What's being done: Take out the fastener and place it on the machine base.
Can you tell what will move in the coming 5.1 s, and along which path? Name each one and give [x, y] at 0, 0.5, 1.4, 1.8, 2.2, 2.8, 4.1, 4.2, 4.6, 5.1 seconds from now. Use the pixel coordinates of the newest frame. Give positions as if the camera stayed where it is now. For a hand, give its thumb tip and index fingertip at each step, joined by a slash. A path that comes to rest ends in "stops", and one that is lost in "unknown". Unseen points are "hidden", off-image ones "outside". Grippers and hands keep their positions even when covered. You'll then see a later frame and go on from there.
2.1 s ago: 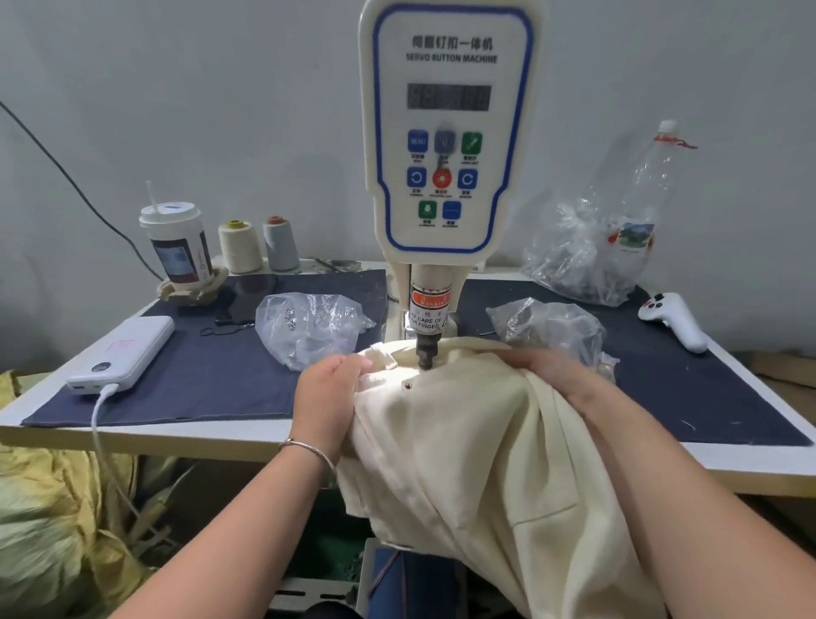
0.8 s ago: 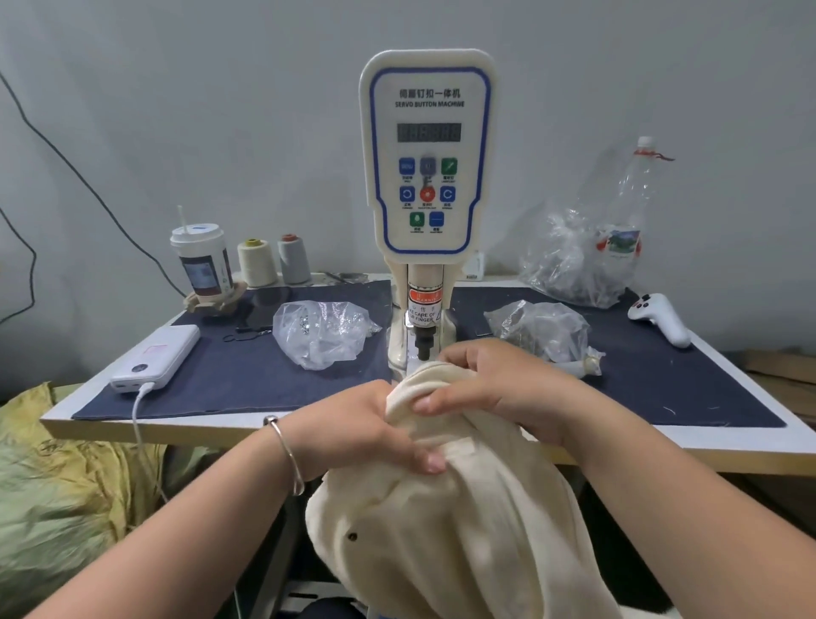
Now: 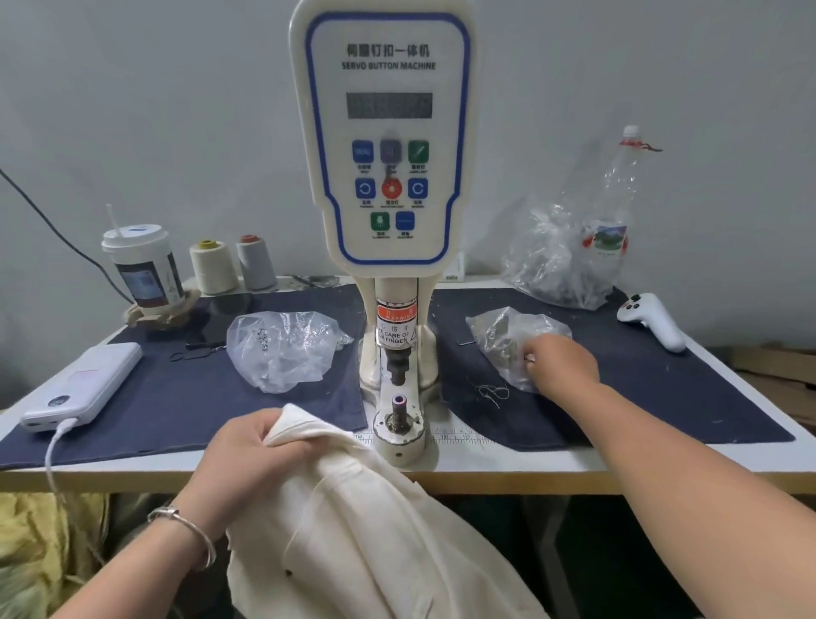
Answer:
cream trousers: [363, 536] [373, 528] [376, 535] [377, 533] [376, 539] [378, 539] [375, 538] [376, 539] [373, 533] [340, 540]
left hand: [323, 444]/[310, 446] [342, 436]/[302, 453] [339, 442]/[315, 451] [339, 441]/[310, 455] [336, 445]/[304, 458] [340, 443]/[308, 460] [329, 447]/[307, 451] [328, 446]/[309, 452] [331, 446]/[307, 454] [331, 445]/[297, 461]
right hand: [535, 359]/[526, 358] [528, 365]/[518, 367] [532, 372]/[540, 363] [536, 356]/[541, 366] [511, 406]/[514, 414] [510, 417]/[506, 410] [399, 386]/[394, 389] [400, 386]/[395, 390] [406, 390]/[398, 388] [279, 412]/[275, 414]

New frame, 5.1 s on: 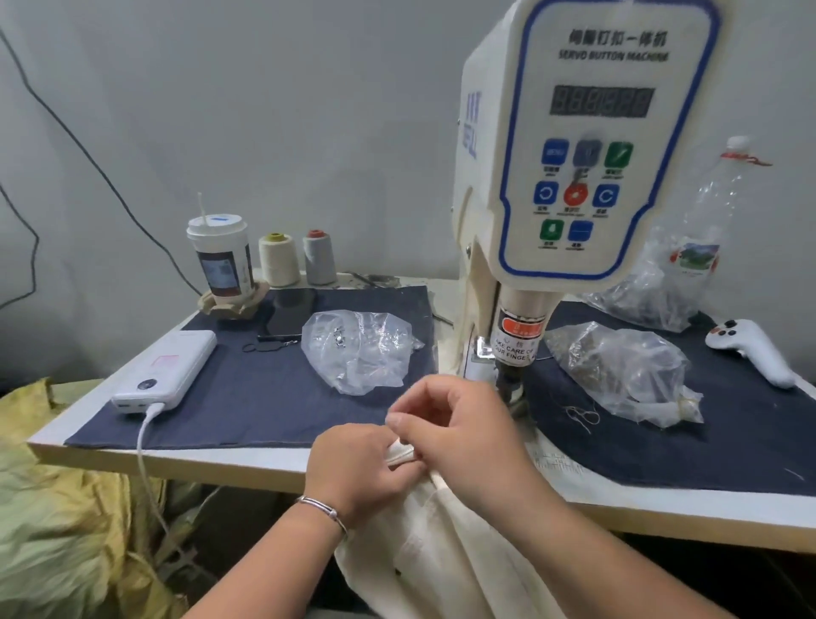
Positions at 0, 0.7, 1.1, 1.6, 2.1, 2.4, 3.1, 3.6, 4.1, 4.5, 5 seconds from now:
cream trousers: [433, 562] [395, 542] [393, 551] [390, 552] [392, 549] [392, 551] [400, 558] [461, 568] [465, 575] [463, 569] [473, 584]
metal rivet tack: hidden hidden hidden hidden hidden hidden hidden [534, 441] [495, 406] [496, 408] [496, 418]
left hand: [421, 458]/[383, 471] [406, 453]/[365, 452] [400, 452]/[368, 460] [397, 452]/[367, 461] [396, 453]/[368, 459] [400, 453]/[370, 461] [408, 453]/[368, 466] [420, 456]/[374, 460] [424, 457]/[386, 456] [426, 455]/[388, 454] [427, 452]/[382, 456]
right hand: [389, 422]/[390, 425] [355, 336]/[353, 324] [355, 342]/[355, 331] [355, 338]/[349, 331] [351, 340]/[347, 333] [350, 339]/[349, 334] [330, 316]/[332, 322] [531, 443]/[534, 451] [497, 402]/[506, 397] [495, 407]/[511, 400] [509, 402]/[516, 408]

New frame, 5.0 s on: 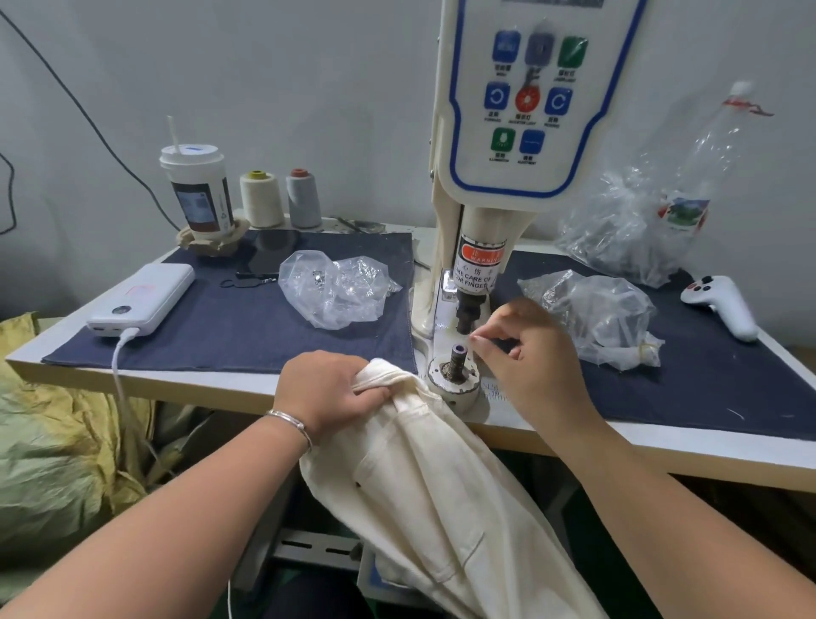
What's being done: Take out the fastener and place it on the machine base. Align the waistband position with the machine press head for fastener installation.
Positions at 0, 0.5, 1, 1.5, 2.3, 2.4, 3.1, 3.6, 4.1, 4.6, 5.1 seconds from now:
cream trousers: [427, 498] [434, 537] [471, 566] [486, 505] [484, 457] [483, 458] [480, 455] [474, 447] [468, 453] stops
left hand: [392, 381]/[351, 386] [415, 394]/[415, 419] [491, 417]/[507, 460] [430, 416]/[451, 425] [422, 317]/[420, 344] [422, 331]/[417, 358] [414, 320]/[391, 361] [419, 321]/[397, 354] [416, 331]/[398, 362] [414, 345]/[415, 343] [412, 343]/[408, 347]
right hand: [472, 335]/[479, 342] [485, 444]/[459, 359] [568, 586]/[464, 499] [520, 384]/[486, 392] [495, 311]/[491, 333] [494, 316]/[488, 340] [483, 316]/[518, 339] [501, 319]/[523, 355] [510, 322]/[525, 361] [511, 324]/[513, 362] [511, 325]/[517, 364]

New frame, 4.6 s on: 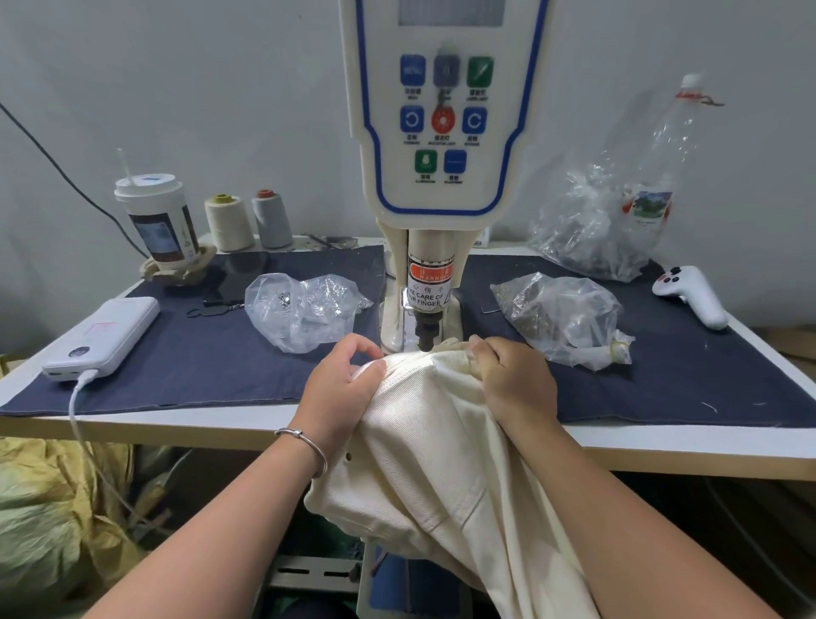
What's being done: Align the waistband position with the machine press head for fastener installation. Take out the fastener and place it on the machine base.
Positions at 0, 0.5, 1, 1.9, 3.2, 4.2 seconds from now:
cream trousers: [440, 466] [440, 466] [442, 481] [450, 528] [533, 565] [435, 496]
metal rivet cap: hidden hidden [425, 361] [408, 468] [303, 546] hidden
left hand: [382, 363]/[383, 361] [380, 361]/[375, 366] [378, 362]/[375, 367] [388, 388]/[407, 422] [391, 518]/[444, 439] [392, 409]/[348, 419]
right hand: [479, 333]/[484, 371] [479, 334]/[487, 374] [478, 333]/[490, 375] [453, 374]/[437, 404] [639, 495]/[563, 447] [555, 334]/[547, 339]

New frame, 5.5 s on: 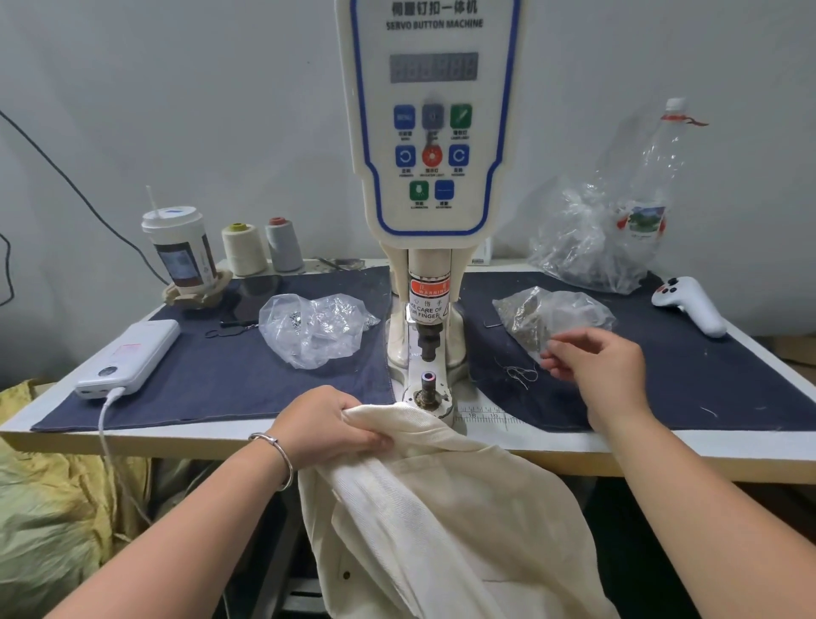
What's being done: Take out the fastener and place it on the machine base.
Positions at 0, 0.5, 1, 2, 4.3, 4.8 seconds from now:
cream trousers: [440, 517] [441, 519] [442, 522] [434, 527] [372, 516] [381, 519]
metal rivet cap: [548, 340] [488, 359] [452, 354] [430, 360] hidden hidden
left hand: [392, 441]/[362, 438] [393, 441]/[364, 440] [395, 441]/[361, 439] [394, 439]/[359, 439] [356, 422]/[367, 392] [357, 425]/[363, 397]
right hand: [554, 346]/[552, 342] [493, 365]/[489, 358] [455, 360]/[454, 353] [441, 367]/[440, 351] [313, 320]/[307, 310] [302, 294]/[300, 292]

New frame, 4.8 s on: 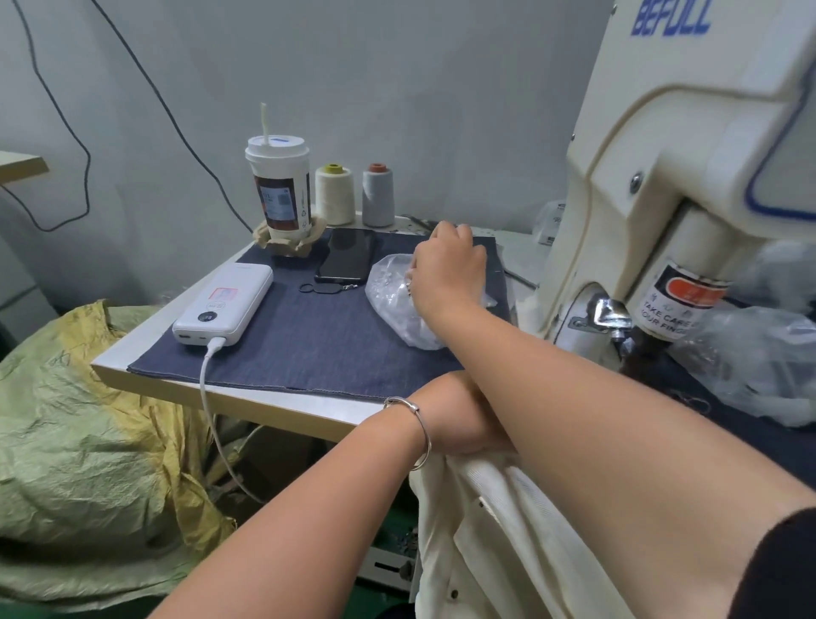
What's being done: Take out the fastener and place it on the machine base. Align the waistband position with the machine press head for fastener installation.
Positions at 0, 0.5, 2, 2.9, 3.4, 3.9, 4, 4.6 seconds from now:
cream trousers: [504, 542] [552, 561] [583, 565] outside outside outside outside [656, 540]
metal rivet tack: hidden [623, 436] [611, 388] [679, 427] [679, 427] [679, 427] [679, 427] hidden
left hand: [480, 426]/[480, 391] [534, 443]/[491, 443] [542, 442]/[496, 438] outside/[761, 568] [783, 618]/outside [644, 563]/[633, 521] [660, 572]/[615, 517] [545, 368]/[548, 381]
right hand: [425, 260]/[420, 257] [630, 436]/[633, 448] [608, 382]/[628, 395] outside/[674, 532] outside outside outside/[795, 504] [676, 358]/[668, 362]

